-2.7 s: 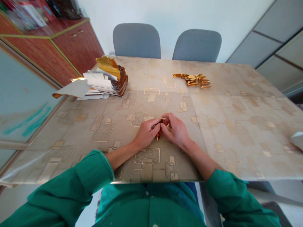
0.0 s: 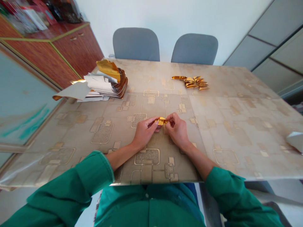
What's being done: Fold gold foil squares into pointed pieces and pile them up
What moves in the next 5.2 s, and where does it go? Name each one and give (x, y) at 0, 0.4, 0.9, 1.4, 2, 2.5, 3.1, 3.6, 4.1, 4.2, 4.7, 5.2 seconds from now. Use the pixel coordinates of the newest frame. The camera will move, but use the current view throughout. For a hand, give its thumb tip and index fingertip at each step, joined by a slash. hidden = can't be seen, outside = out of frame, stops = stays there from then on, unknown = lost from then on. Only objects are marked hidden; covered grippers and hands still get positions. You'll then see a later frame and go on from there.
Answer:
folded gold foil piece: (161, 121) (161, 119) (160, 120) (168, 113) (207, 95) (205, 89) (203, 88) (203, 88) (202, 88) (202, 88) (205, 89) (205, 89)
left hand: (160, 121)/(161, 118) (157, 120)/(157, 115) (155, 121)/(158, 118) (158, 123)/(156, 112) (157, 124)/(161, 123) (157, 123)/(160, 124) (157, 123)/(161, 124) (157, 123)/(161, 124) (157, 123)/(161, 124) (157, 123)/(161, 124) (157, 123)/(161, 123) (130, 90)/(133, 85)
right hand: (168, 123)/(167, 122) (169, 121)/(167, 119) (166, 122)/(165, 122) (177, 114)/(176, 114) (212, 98)/(214, 95) (211, 93)/(211, 93) (209, 91)/(211, 90) unknown

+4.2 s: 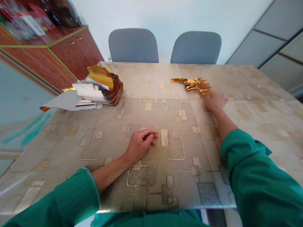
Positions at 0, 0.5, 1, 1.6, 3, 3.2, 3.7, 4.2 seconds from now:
gold foil sheet with white back: (100, 76) (100, 76) (100, 76) (101, 76) (166, 136) (167, 135) (164, 138) (157, 147)
left hand: (154, 135)/(158, 135) (154, 134)/(158, 134) (123, 97)/(127, 91) (99, 81)/(101, 86) (157, 147)/(161, 147) (157, 149)/(162, 141) (161, 131)/(160, 116) (154, 135)/(158, 118)
right hand: (206, 94)/(207, 96) (209, 98)/(208, 99) (187, 121)/(183, 120) (186, 122)/(181, 121) (173, 134)/(168, 129) (174, 133)/(167, 129) (158, 161)/(151, 159) (169, 154)/(158, 153)

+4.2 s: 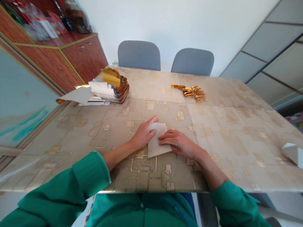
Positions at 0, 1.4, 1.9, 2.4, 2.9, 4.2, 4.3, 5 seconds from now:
gold foil sheet with white back: (158, 141) (162, 134) stops
left hand: (155, 131)/(159, 116) (162, 165)/(165, 142) unknown
right hand: (168, 147)/(158, 145) (168, 131)/(167, 132) (167, 130)/(168, 133) (167, 128)/(169, 132) (169, 127)/(169, 128) (168, 146)/(164, 146) (166, 141)/(165, 144) (167, 138)/(167, 137)

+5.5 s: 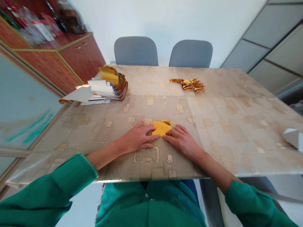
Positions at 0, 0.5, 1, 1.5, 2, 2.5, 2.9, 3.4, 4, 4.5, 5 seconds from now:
left hand: (152, 145)/(159, 137) (157, 139)/(156, 134) (158, 131)/(155, 133) (158, 133)/(155, 134) (157, 128)/(156, 124) (163, 138)/(165, 129) (166, 152)/(165, 131) (166, 153)/(164, 131) (166, 151)/(164, 132) (153, 149)/(158, 132) (155, 147)/(158, 132)
right hand: (168, 140)/(164, 138) (163, 136)/(165, 135) (164, 135)/(166, 134) (168, 132)/(167, 134) (166, 126)/(168, 129) (166, 125)/(169, 128) (166, 125)/(169, 128) (166, 125)/(169, 128) (168, 136)/(165, 131) (168, 135)/(165, 133) (167, 128)/(165, 126)

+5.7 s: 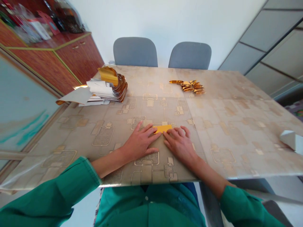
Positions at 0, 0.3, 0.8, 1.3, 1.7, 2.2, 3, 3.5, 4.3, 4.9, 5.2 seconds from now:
left hand: (159, 150)/(161, 134) (151, 145)/(156, 134) (158, 132)/(157, 129) (158, 133)/(159, 126) (161, 140)/(160, 134) (159, 137)/(156, 136) (160, 133)/(159, 135) (158, 130)/(158, 130) (159, 144)/(159, 140) (158, 137)/(156, 138) (159, 134)/(155, 135)
right hand: (165, 139)/(163, 134) (172, 136)/(169, 135) (168, 129)/(167, 126) (169, 129)/(168, 128) (169, 133)/(170, 136) (168, 133)/(169, 136) (169, 135)/(169, 136) (169, 136)/(169, 138) (167, 139)/(167, 139) (168, 136)/(169, 139) (167, 134)/(169, 137)

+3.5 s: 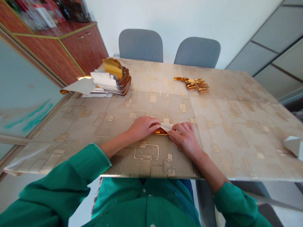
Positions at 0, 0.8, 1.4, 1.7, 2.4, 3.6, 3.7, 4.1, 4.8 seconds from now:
left hand: (160, 126)/(160, 127) (160, 140)/(160, 136) (159, 133)/(157, 134) (160, 130)/(156, 131) (159, 131)/(154, 131) (163, 145)/(166, 134) (161, 144)/(164, 134) (160, 146)/(162, 134) (155, 142)/(158, 134)
right hand: (170, 133)/(170, 135) (168, 136)/(168, 136) (169, 133)/(170, 136) (168, 131)/(170, 134) (169, 132)/(170, 134) (170, 130)/(171, 131) (170, 130)/(171, 132) (169, 133)/(166, 132) (171, 142)/(167, 134)

